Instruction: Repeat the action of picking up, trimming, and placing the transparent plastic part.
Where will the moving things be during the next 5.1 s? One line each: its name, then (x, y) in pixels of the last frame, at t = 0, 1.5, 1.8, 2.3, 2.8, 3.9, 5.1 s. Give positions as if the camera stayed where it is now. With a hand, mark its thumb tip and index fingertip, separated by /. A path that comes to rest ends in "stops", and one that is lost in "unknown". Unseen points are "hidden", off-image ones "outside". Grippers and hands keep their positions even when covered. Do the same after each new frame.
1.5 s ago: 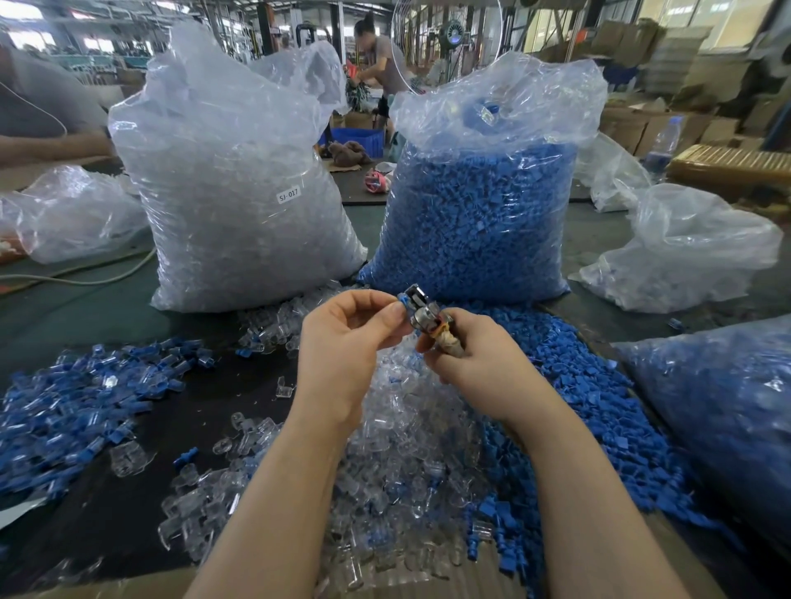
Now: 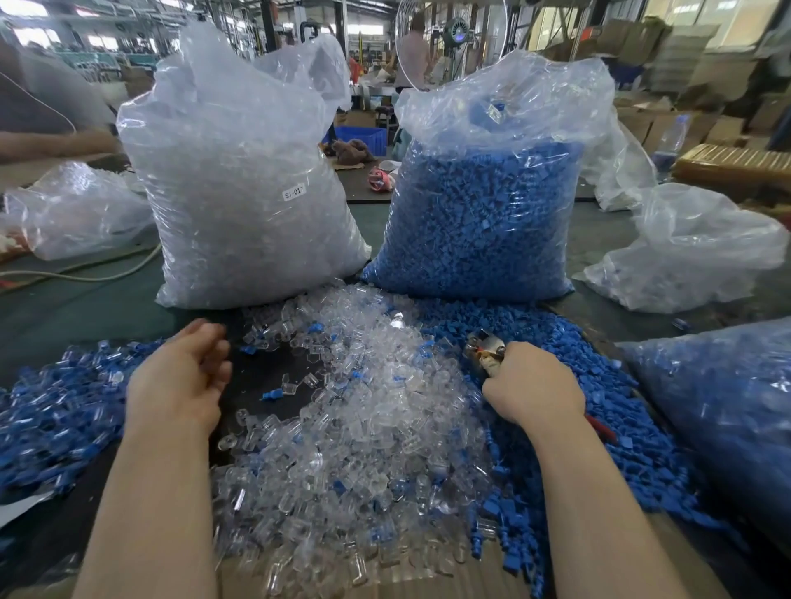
metal pliers with red handles: (491, 357) (469, 300) (468, 293) (460, 295) (453, 296) (438, 322) (491, 351)
small clear and blue plastic part: hidden (416, 322) (414, 315) (418, 308) (419, 310) (409, 301) hidden
left hand: (213, 329)/(210, 316) (417, 329)/(410, 322) (415, 322)/(409, 319) (414, 316)/(414, 311) (422, 311)/(419, 306) (402, 307)/(407, 302) unknown
right hand: (497, 381)/(507, 375) (448, 316)/(437, 315) (431, 315)/(435, 311) (426, 307)/(439, 315) (425, 317)/(430, 319) (427, 339)/(436, 345) (499, 376)/(506, 373)

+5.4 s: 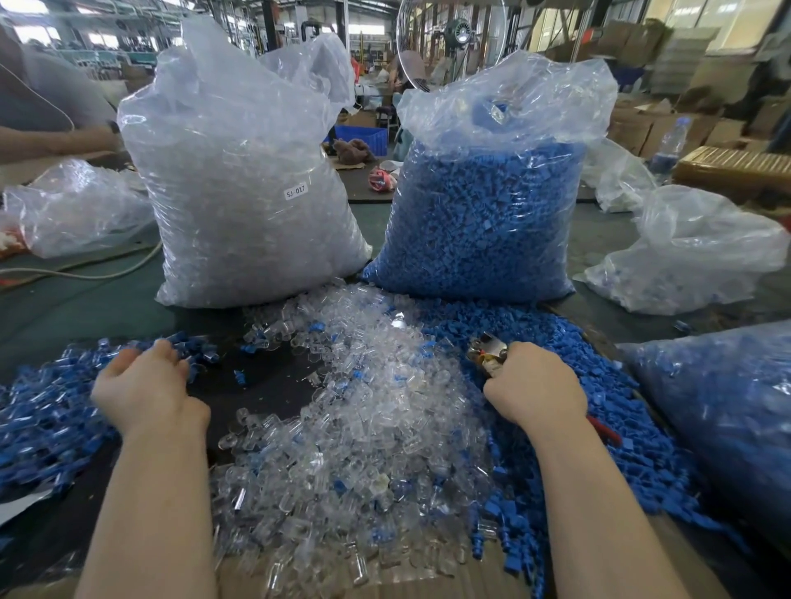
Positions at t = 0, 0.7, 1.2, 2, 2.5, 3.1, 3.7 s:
metal pliers with red handles: (491, 357) (491, 352) (483, 357) (482, 322) (465, 293) (464, 289) (461, 303)
small clear and blue plastic part: hidden hidden (351, 350) (392, 322) (407, 307) (423, 307) (413, 301)
left hand: (177, 345)/(165, 336) (326, 378)/(325, 368) (359, 359)/(357, 343) (386, 324)/(390, 324) (405, 301)/(398, 322) (421, 316)/(422, 309) (411, 305)/(410, 305)
right hand: (500, 381)/(509, 375) (499, 380)/(507, 377) (495, 385)/(502, 383) (467, 350)/(474, 352) (430, 316)/(432, 310) (432, 309)/(435, 307) (439, 329)/(434, 321)

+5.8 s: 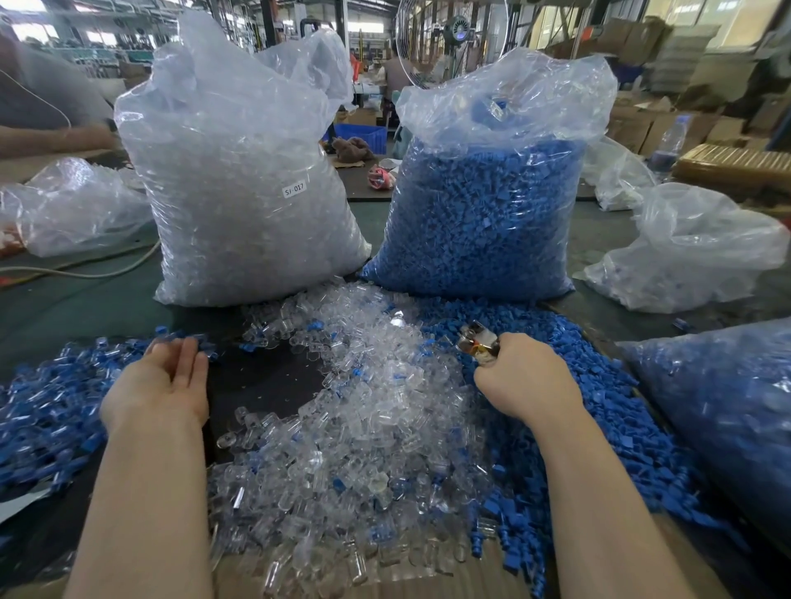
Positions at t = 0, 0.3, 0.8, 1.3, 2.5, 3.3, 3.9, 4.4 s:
metal pliers with red handles: (481, 346) (482, 355) (482, 362) (481, 340) (461, 297) (470, 289) stops
small clear and blue plastic part: hidden hidden hidden hidden (412, 304) (406, 294) (428, 300) (429, 299)
left hand: (148, 370)/(164, 346) (197, 332)/(197, 317) (349, 387)/(340, 389) (357, 391)/(360, 382) (415, 312)/(415, 292) (408, 299)/(401, 288) (425, 307)/(422, 299) (433, 303)/(427, 297)
right hand: (487, 369)/(496, 370) (491, 381)/(497, 379) (498, 384)/(503, 382) (476, 367)/(491, 371) (429, 317)/(440, 322) (433, 304)/(447, 312) stops

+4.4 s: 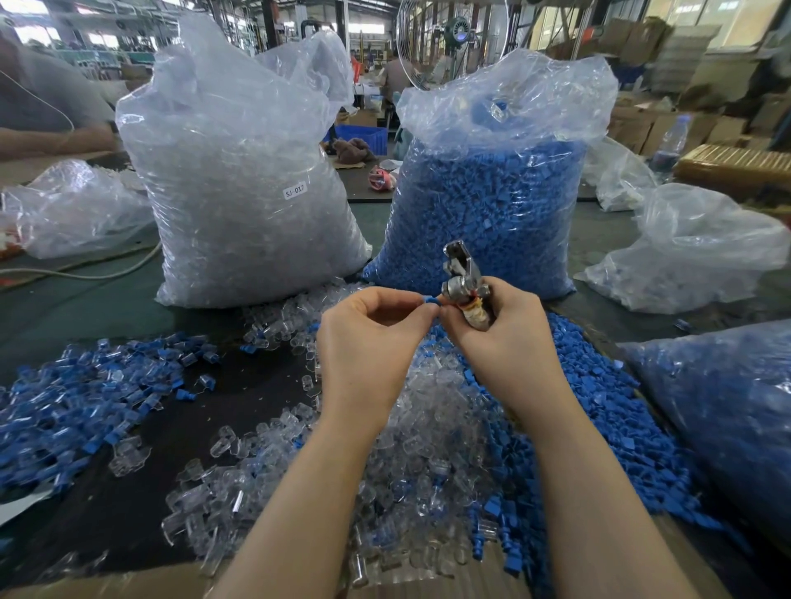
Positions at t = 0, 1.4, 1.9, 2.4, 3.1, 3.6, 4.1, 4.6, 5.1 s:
metal pliers with red handles: (468, 290) (448, 320) (491, 348) (490, 358) (491, 319) (479, 305) (486, 299) (483, 289) (475, 291)
small clear and blue plastic part: hidden hidden hidden hidden (336, 324) (396, 318) (397, 321) (406, 311) (428, 305)
left hand: (433, 304)/(427, 298) (410, 308)/(411, 304) unknown
right hand: (439, 306)/(445, 310) (442, 340)/(447, 343) (499, 374)/(506, 372) (504, 386)/(508, 385) (473, 342)/(481, 342) (449, 325)/(457, 326) (463, 315)/(457, 315) (448, 301)/(451, 302) (439, 300)/(448, 304)

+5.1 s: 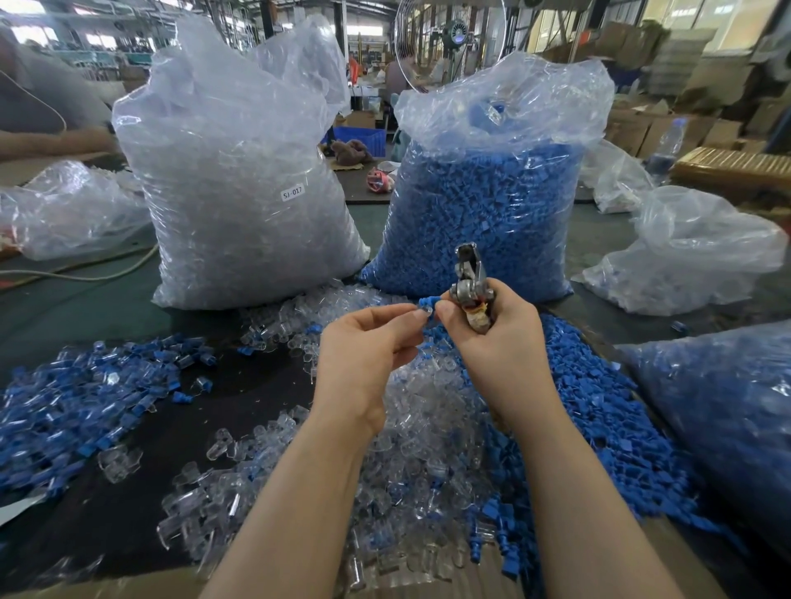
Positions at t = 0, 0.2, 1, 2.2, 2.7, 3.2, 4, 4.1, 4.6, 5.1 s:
metal pliers with red handles: (472, 293) (475, 292) (464, 295) (448, 322) (475, 337) (486, 354) (484, 348) (489, 339) (477, 327) (479, 309)
left hand: (423, 315)/(419, 312) (420, 313)/(416, 310) (427, 307)/(423, 305) (415, 310)/(416, 305) (210, 360)/(221, 341) (231, 317)/(230, 305) (340, 344)/(339, 346) (348, 341)/(350, 340) (385, 354)/(378, 361) (368, 338)/(385, 324)
right hand: (436, 302)/(446, 305) (440, 301)/(450, 308) (436, 313)/(430, 313) (443, 343)/(439, 344) (476, 351)/(486, 360) (495, 377)/(503, 375) (491, 369)/(502, 374) (489, 357)/(504, 362) (464, 342)/(476, 356) (451, 320)/(464, 323)

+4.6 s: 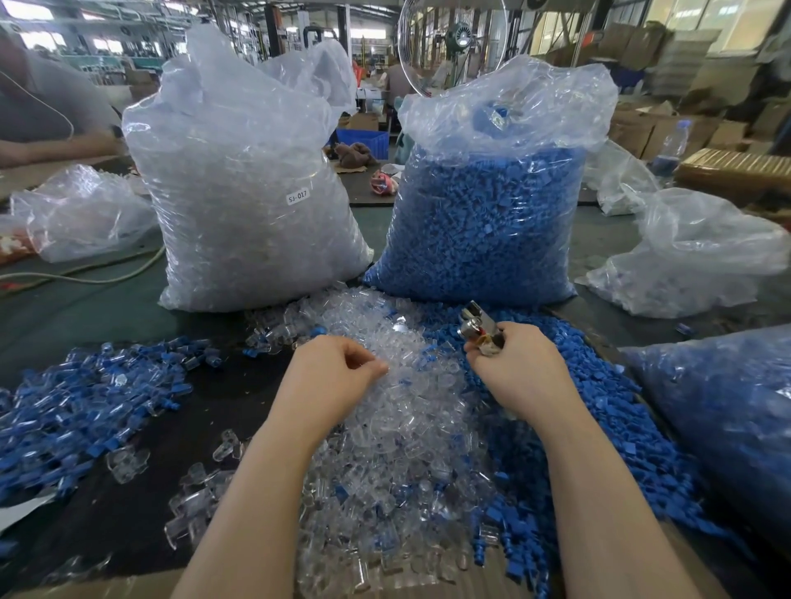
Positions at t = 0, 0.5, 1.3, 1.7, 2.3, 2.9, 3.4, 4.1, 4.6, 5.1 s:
metal pliers with red handles: (482, 331) (485, 313) (463, 306) (463, 305) (464, 307) (453, 326) (449, 327) (459, 331) (491, 354) (485, 368)
small clear and blue plastic part: hidden (390, 331) (414, 318) (416, 317) (427, 316) (420, 309) (423, 308) (305, 295) hidden hidden
left hand: (390, 358)/(383, 365) (373, 341)/(390, 328) (414, 325)/(403, 314) (417, 324)/(407, 316) (428, 321)/(425, 314) (414, 316)/(412, 310) (421, 318)/(420, 311) (308, 303)/(309, 300) unknown
right hand: (469, 346)/(481, 360) (456, 324)/(469, 327) (425, 320)/(446, 323) (427, 318)/(447, 323) (436, 325)/(438, 326) (435, 345)/(445, 347) (440, 347)/(444, 348) (455, 348)/(468, 355) (497, 379)/(506, 376) (494, 387)/(502, 383)

